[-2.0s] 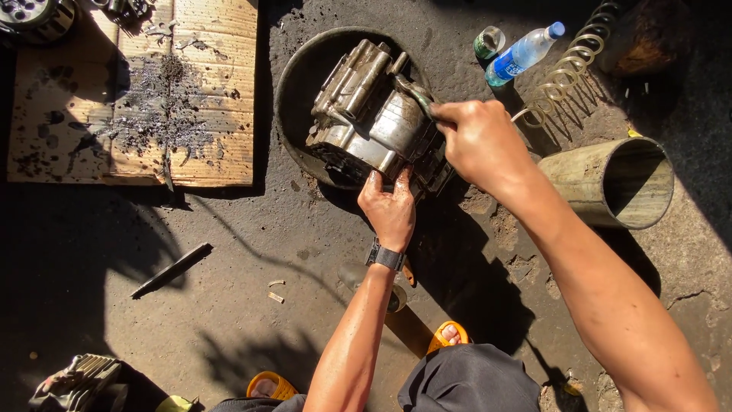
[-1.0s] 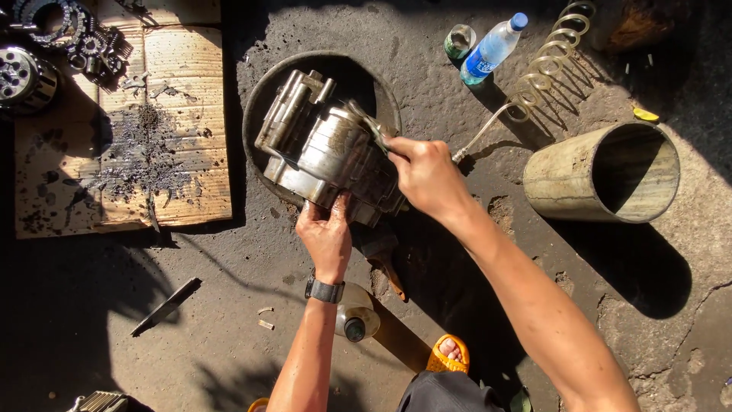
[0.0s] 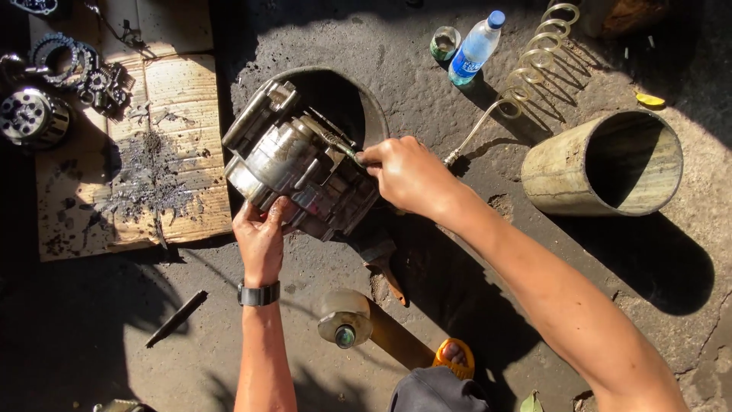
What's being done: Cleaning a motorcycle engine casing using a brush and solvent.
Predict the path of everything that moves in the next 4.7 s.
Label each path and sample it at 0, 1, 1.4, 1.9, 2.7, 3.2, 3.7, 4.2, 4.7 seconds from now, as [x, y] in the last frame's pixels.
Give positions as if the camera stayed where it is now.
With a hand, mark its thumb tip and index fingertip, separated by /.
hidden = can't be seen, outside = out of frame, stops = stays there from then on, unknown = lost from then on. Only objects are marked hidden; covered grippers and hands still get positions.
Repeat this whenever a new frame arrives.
metal engine casing: [300, 160] [294, 158] [265, 168] [259, 162] [264, 164] [265, 160] [269, 163] [263, 152] [258, 145]
green toothbrush: [343, 149] [354, 204] [367, 221] [313, 198] [304, 184] [320, 188] [334, 163] [331, 162] [277, 142]
left hand: [281, 201]/[276, 190] [270, 185]/[265, 183] [246, 177]/[237, 164] [254, 172]/[228, 164] [257, 176]/[251, 170] [262, 176]/[253, 173] [261, 177]/[254, 173] [262, 182]/[252, 168] [265, 176]/[259, 169]
right hand: [376, 167]/[363, 157] [377, 227]/[368, 207] [382, 236]/[386, 227] [342, 223]/[328, 205] [340, 211]/[322, 199] [350, 204]/[335, 197] [370, 179]/[354, 168] [361, 176]/[349, 168] [281, 135]/[296, 124]

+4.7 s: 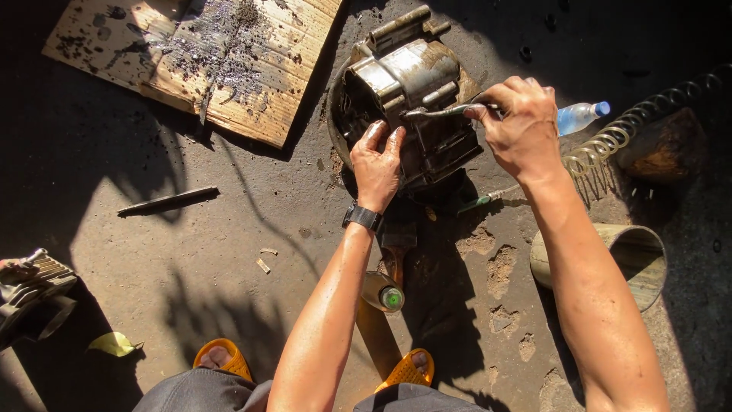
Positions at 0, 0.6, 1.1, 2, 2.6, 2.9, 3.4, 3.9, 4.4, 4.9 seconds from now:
metal engine casing: [412, 101] [409, 99] [414, 98] [421, 102] [393, 91] [384, 87] [389, 88] [391, 89] [393, 92] [395, 103]
green toothbrush: [452, 111] [454, 94] [456, 96] [478, 110] [406, 88] [402, 83] [416, 92] [406, 92] [415, 100] [435, 149]
left hand: [403, 130]/[385, 120] [404, 129]/[392, 121] [408, 131]/[395, 122] [417, 132]/[403, 128] [409, 137]/[401, 128] [405, 134]/[399, 125] [408, 140]/[401, 124] [411, 136]/[405, 127] [414, 142]/[408, 131] [418, 141]/[411, 136]
right hand: [466, 108]/[482, 108] [473, 88]/[495, 88] [481, 98]/[498, 91] [497, 109]/[512, 117] [429, 98]/[425, 91] [433, 87]/[427, 87] [451, 97]/[441, 96] [436, 117]/[420, 99] [453, 111]/[436, 100] [469, 178]/[453, 155]

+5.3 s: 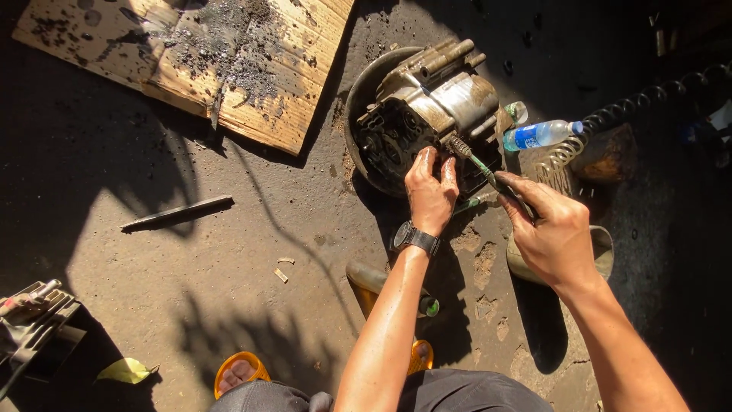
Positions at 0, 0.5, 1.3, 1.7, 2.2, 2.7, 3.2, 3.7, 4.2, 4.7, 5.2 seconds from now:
metal engine casing: [428, 117] [416, 120] [422, 117] [430, 128] [440, 129] [440, 127] [431, 127] [429, 124] [430, 130] [425, 109] [407, 102]
green toothbrush: [485, 172] [444, 89] [451, 82] [522, 84] [559, 93] [511, 93] [495, 93] [501, 104] [510, 118] [531, 147] [430, 98]
left hand: [449, 158]/[438, 148] [450, 149]/[440, 150] [444, 173]/[449, 159] [449, 186]/[449, 181] [447, 194]/[449, 186] [451, 201]/[451, 192] [450, 201]/[451, 191] [446, 200]/[447, 192] [443, 208]/[445, 199] [428, 156]/[426, 151] [383, 112]/[377, 98]
right hand: [501, 199]/[500, 173] [473, 93]/[472, 92] [483, 71]/[470, 80] [545, 110]/[541, 83] [584, 99]/[586, 92] [546, 92]/[539, 87] [533, 81]/[520, 77] [529, 101]/[520, 97] [545, 129]/[528, 113] [538, 160]/[543, 151] [455, 125]/[442, 111]

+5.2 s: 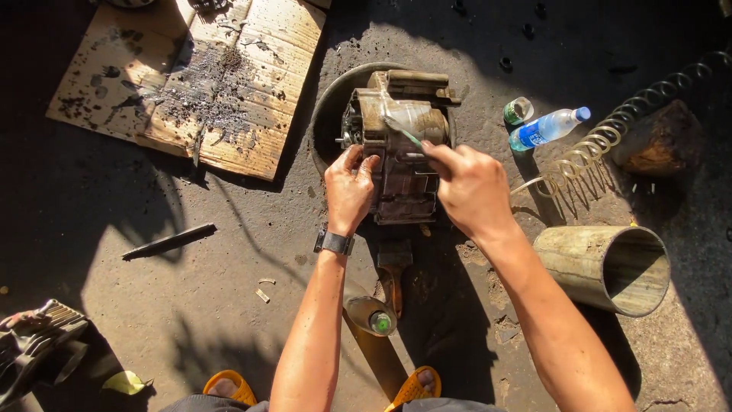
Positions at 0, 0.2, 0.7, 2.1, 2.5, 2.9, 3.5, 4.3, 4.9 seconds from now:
metal engine casing: [398, 143] [398, 140] [398, 142] [417, 157] [417, 154] [418, 152] [423, 151] [418, 152] [378, 163]
green toothbrush: [412, 138] [393, 122] [465, 123] [480, 134] [504, 129] [470, 113] [496, 127] [492, 126] [475, 130]
left hand: [375, 158]/[369, 146] [373, 156]/[371, 149] [366, 158]/[365, 150] [428, 183]/[412, 116] [429, 179]/[419, 114] [429, 176]/[418, 114] [420, 187]/[423, 122] [405, 192]/[415, 130] [373, 170]/[308, 118]
right hand: [442, 160]/[427, 148] [441, 140]/[415, 131] [497, 147]/[477, 135] [468, 156]/[452, 141] [481, 147]/[472, 136] [470, 125]/[443, 116] [468, 155]/[465, 147] [477, 161]/[457, 142] [463, 159]/[440, 141]

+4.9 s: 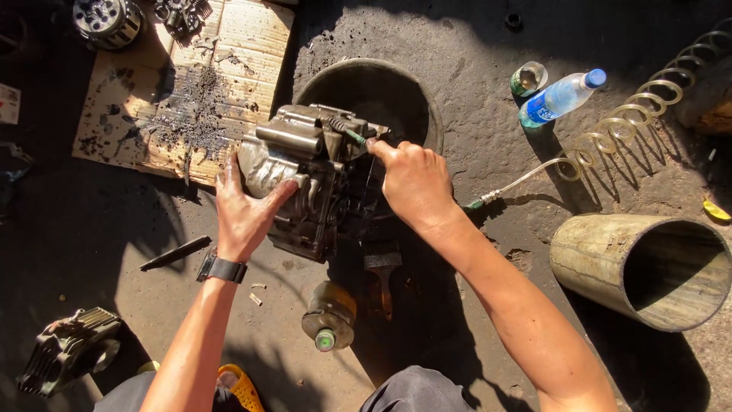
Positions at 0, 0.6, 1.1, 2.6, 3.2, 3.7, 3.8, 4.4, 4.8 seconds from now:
metal engine casing: [311, 177] [311, 184] [308, 182] hidden [357, 132] [352, 131] stops
green toothbrush: [356, 136] [353, 161] [343, 150] [456, 288] stops
plastic solvent bottle with green cap: [329, 317] [329, 317] [329, 317] [391, 304] [592, 212] [614, 232] [622, 226] [642, 235] [653, 254]
left hand: [295, 189]/[227, 147] [323, 216]/[252, 154] [320, 207]/[257, 149] unknown
right hand: [401, 160]/[371, 143] [403, 174]/[375, 160] [394, 165]/[366, 145] [365, 299]/[373, 283] [532, 172]/[529, 147] [555, 188]/[552, 166] [560, 187]/[556, 168] [581, 199]/[577, 176] [584, 208]/[580, 189]

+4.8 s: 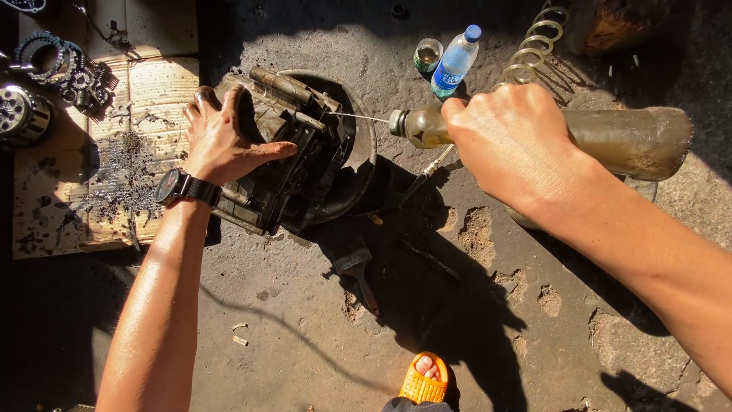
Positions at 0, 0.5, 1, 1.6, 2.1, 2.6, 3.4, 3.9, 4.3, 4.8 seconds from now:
metal engine casing: [274, 147] [281, 149] [280, 152] [279, 150] [273, 144] [272, 138] [273, 131] [277, 131] [279, 130] [283, 129]
plastic solvent bottle with green cap: [546, 136] [528, 99] [511, 119] [489, 150] [565, 166] [539, 197] [535, 224] [504, 232] [508, 226] [568, 208]
left hand: [293, 155]/[233, 80] [304, 155]/[245, 82] [307, 153]/[254, 79] [307, 148]/[250, 78] [298, 147]/[243, 75] [297, 144]/[237, 67] [276, 147]/[237, 62] [279, 140]/[230, 63] stops
right hand: [488, 131]/[478, 116] [451, 106]/[451, 85] [450, 102]/[452, 95] [443, 124]/[437, 114] [503, 124]/[495, 112] [466, 151]/[456, 143] [481, 183]/[462, 164] [450, 187]/[441, 174] [467, 185]/[447, 169] [516, 164]/[501, 149]

